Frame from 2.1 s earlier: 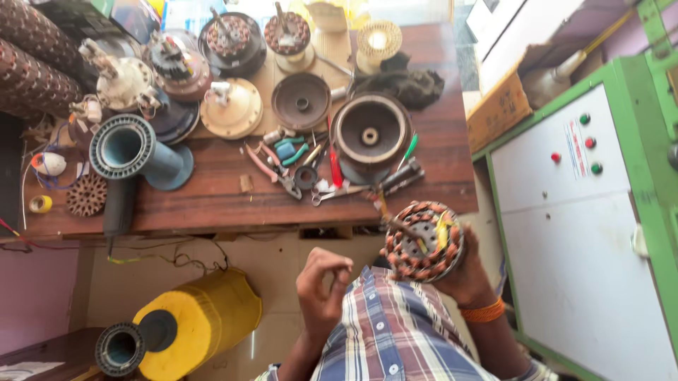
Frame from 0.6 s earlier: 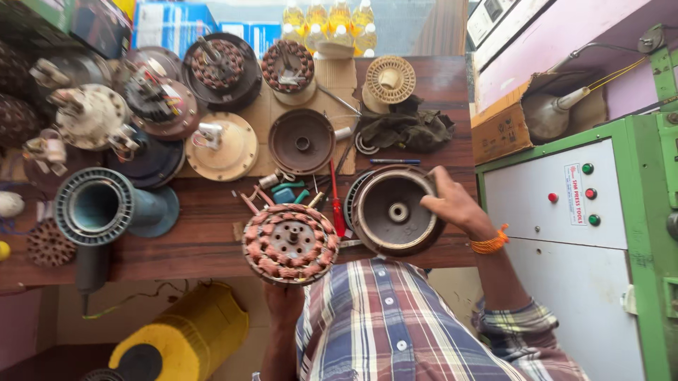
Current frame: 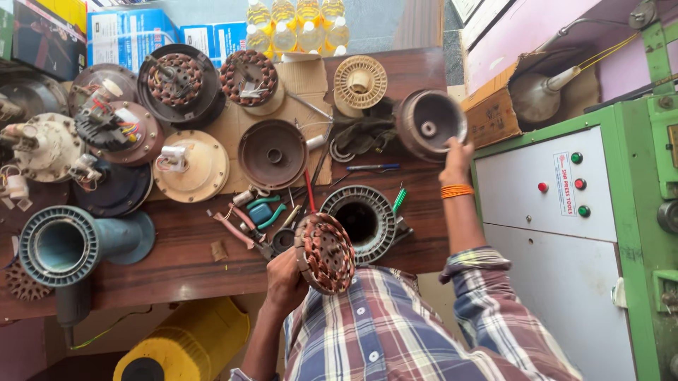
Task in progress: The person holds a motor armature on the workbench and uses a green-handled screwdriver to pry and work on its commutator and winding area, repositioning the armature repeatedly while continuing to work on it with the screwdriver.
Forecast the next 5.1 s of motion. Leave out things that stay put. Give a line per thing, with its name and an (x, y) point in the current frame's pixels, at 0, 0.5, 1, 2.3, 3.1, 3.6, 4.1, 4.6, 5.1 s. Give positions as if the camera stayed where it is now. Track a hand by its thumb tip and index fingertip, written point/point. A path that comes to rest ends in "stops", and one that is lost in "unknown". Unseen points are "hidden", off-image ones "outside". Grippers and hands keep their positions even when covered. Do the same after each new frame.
copper-wound motor armature with shaft: (324, 253) (357, 221) (355, 227) (355, 227) (355, 227) (355, 227) (355, 227) (360, 223) (354, 230)
dark bowl-shaped motor housing with silver rim: (431, 126) (408, 131) stops
small brown sandpaper piece: (218, 251) (218, 251) (218, 251) hidden hidden (423, 208) (450, 222) (412, 249) (431, 206)
left hand: (312, 263)/(311, 256) (340, 235)/(342, 220) (318, 233)/(308, 207) unknown
right hand: (447, 120)/(459, 114) (424, 148)/(423, 148) (435, 211)/(433, 210) outside (368, 208)/(362, 195) (422, 211)/(420, 202) (451, 218)/(449, 200) (410, 245)/(409, 230) (414, 182)/(427, 173)

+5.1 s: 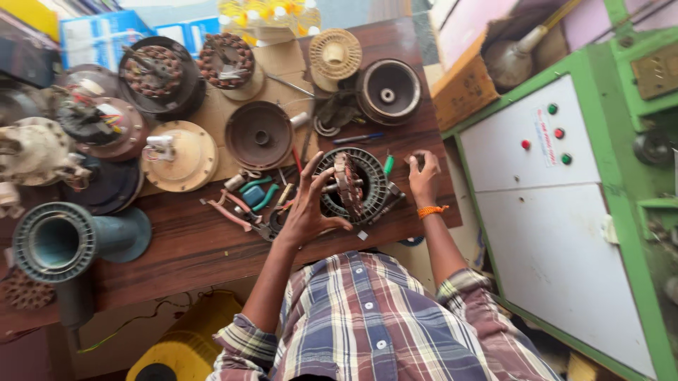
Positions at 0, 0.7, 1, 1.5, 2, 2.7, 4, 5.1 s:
copper-wound motor armature with shaft: (347, 186) (357, 190) (349, 189) (349, 188) (348, 188) (349, 186) (363, 195) (356, 194)
green-handled screwdriver: (389, 165) (414, 161) (418, 178) (387, 220) (383, 225) (373, 224) (397, 217) (382, 220)
small brown sandpaper piece: (417, 160) (408, 168) stops
left hand: (360, 230)/(337, 159) (372, 227)/(351, 165) (373, 224)/(337, 171) (373, 214)/(326, 165) (370, 214)/(326, 167) (367, 208)/(331, 167) (379, 222)/(347, 164) (377, 220)/(339, 171)
right hand: (398, 137)/(409, 128) (409, 141)/(411, 142) (413, 179)/(422, 166) (372, 222)/(387, 213) (366, 226)/(377, 217) (360, 220)/(361, 210) (381, 215)/(386, 203) (371, 219)/(370, 204)

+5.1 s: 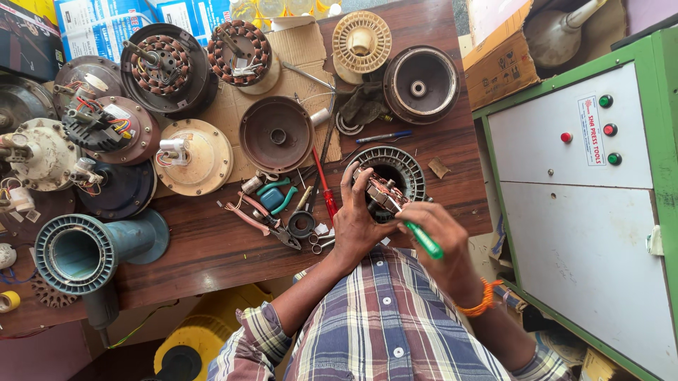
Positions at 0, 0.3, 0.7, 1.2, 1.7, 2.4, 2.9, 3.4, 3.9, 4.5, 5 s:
copper-wound motor armature with shaft: (383, 194) (384, 194) (384, 193) (397, 181) (397, 177) (403, 172) (404, 171) (394, 181) (391, 178) (396, 175) (397, 174)
green-handled screwdriver: (417, 233) (417, 233) (418, 227) (438, 216) (433, 199) (436, 189) (453, 194) (454, 222) (432, 216) (432, 202) (430, 214)
left hand: (405, 220)/(365, 168) (405, 220)/(367, 168) (408, 221)/(367, 166) (419, 208)/(382, 148) (421, 205)/(384, 147) (429, 202)/(391, 139) (426, 201)/(392, 138) (416, 210)/(387, 147) (412, 205)/(380, 148) (417, 204)/(387, 148) (421, 204)/(390, 148)
right hand: (402, 225)/(402, 211) (401, 228)/(402, 213) (404, 227)/(406, 212) (419, 214)/(428, 204) (417, 198)/(424, 184) (416, 183)/(424, 173) (437, 192)/(442, 185) (439, 217)/(445, 209) (415, 208)/(421, 201) (412, 198)/(416, 189) (413, 201)/(416, 193)

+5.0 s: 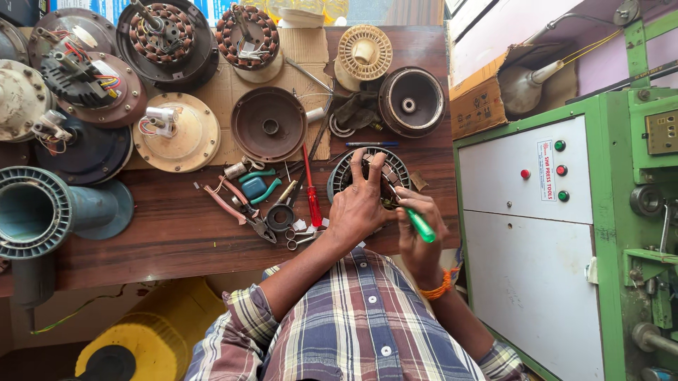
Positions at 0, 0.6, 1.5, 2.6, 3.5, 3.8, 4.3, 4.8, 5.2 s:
copper-wound motor armature with shaft: (385, 180) (373, 192) (369, 194) (382, 187) (393, 184) (390, 185) (380, 179) stops
green-handled screwdriver: (414, 219) (424, 224) (397, 220) (415, 222) (418, 220) (469, 210) (448, 220) (428, 216) (418, 214)
left hand: (403, 213)/(381, 154) (389, 222)/(366, 162) (384, 221)/(362, 164) (400, 219)/(381, 159) (410, 217)/(389, 156) (411, 216)/(387, 153) (399, 203)/(368, 140) (400, 214)/(363, 143) (401, 211)/(365, 144)
right hand: (400, 205)/(404, 198) (410, 219)/(414, 211) (383, 213)/(390, 199) (395, 213)/(401, 203) (405, 209)/(407, 202) (454, 203)/(454, 195) (438, 212)/(437, 205) (412, 208)/(415, 201) (399, 204)/(405, 196)

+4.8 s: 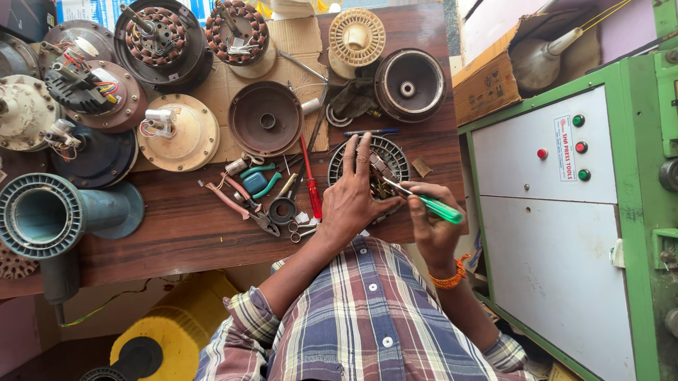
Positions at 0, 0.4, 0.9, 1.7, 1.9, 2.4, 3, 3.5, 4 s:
copper-wound motor armature with shaft: (380, 175) (382, 172) (394, 170) (401, 166) (400, 168) (399, 169) (394, 173) (379, 186) (382, 185)
green-handled screwdriver: (428, 203) (418, 202) (428, 175) (426, 183) (435, 193) (441, 197) (454, 195) (427, 218) (405, 236)
left hand: (402, 203)/(359, 132) (403, 199)/(362, 133) (415, 203)/(375, 133) (412, 191)/(381, 131) (414, 196)/(381, 132) (419, 203)/(380, 134) (413, 207)/(381, 138) (399, 220)/(364, 153) (402, 204)/(361, 153)
right hand: (411, 196)/(414, 188) (397, 192)/(403, 184) (408, 173)/(415, 162) (408, 175)/(414, 167) (414, 184)/(420, 176) (425, 191)/(429, 184) (432, 192)/(436, 184) (405, 209)/(413, 202) (385, 222)/(393, 215)

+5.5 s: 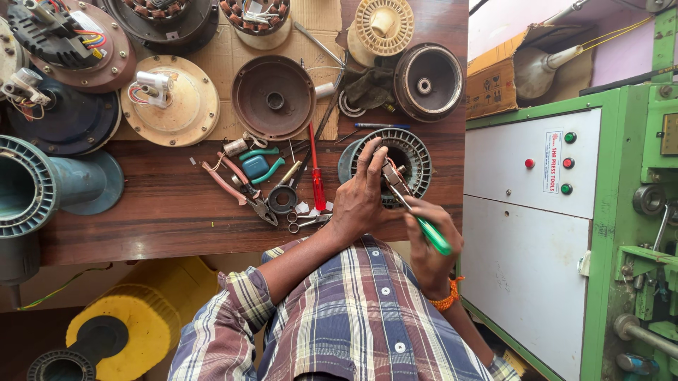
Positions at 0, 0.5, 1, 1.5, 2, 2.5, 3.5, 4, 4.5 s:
copper-wound motor armature with shaft: (393, 180) (391, 186) (391, 184) (392, 184) (387, 180) (386, 177) (385, 174) (379, 177) (377, 178)
green-handled screwdriver: (425, 225) (431, 230) (437, 205) (430, 180) (447, 221) (440, 231) (416, 233) (439, 236) (420, 228)
left hand: (412, 210)/(379, 145) (408, 214)/(377, 149) (408, 214)/(377, 150) (407, 215)/(376, 148) (396, 218)/(382, 144) (404, 209)/(376, 138) (397, 202)/(374, 137) (394, 210)/(367, 139) (393, 211)/(366, 141)
right hand: (412, 215)/(418, 209) (409, 215)/(420, 208) (415, 202)/(420, 188) (412, 182)/(417, 168) (440, 218)/(435, 209) (420, 222)/(431, 213) (397, 219)/(410, 212) (423, 225)/(430, 220) (403, 218)/(411, 209)

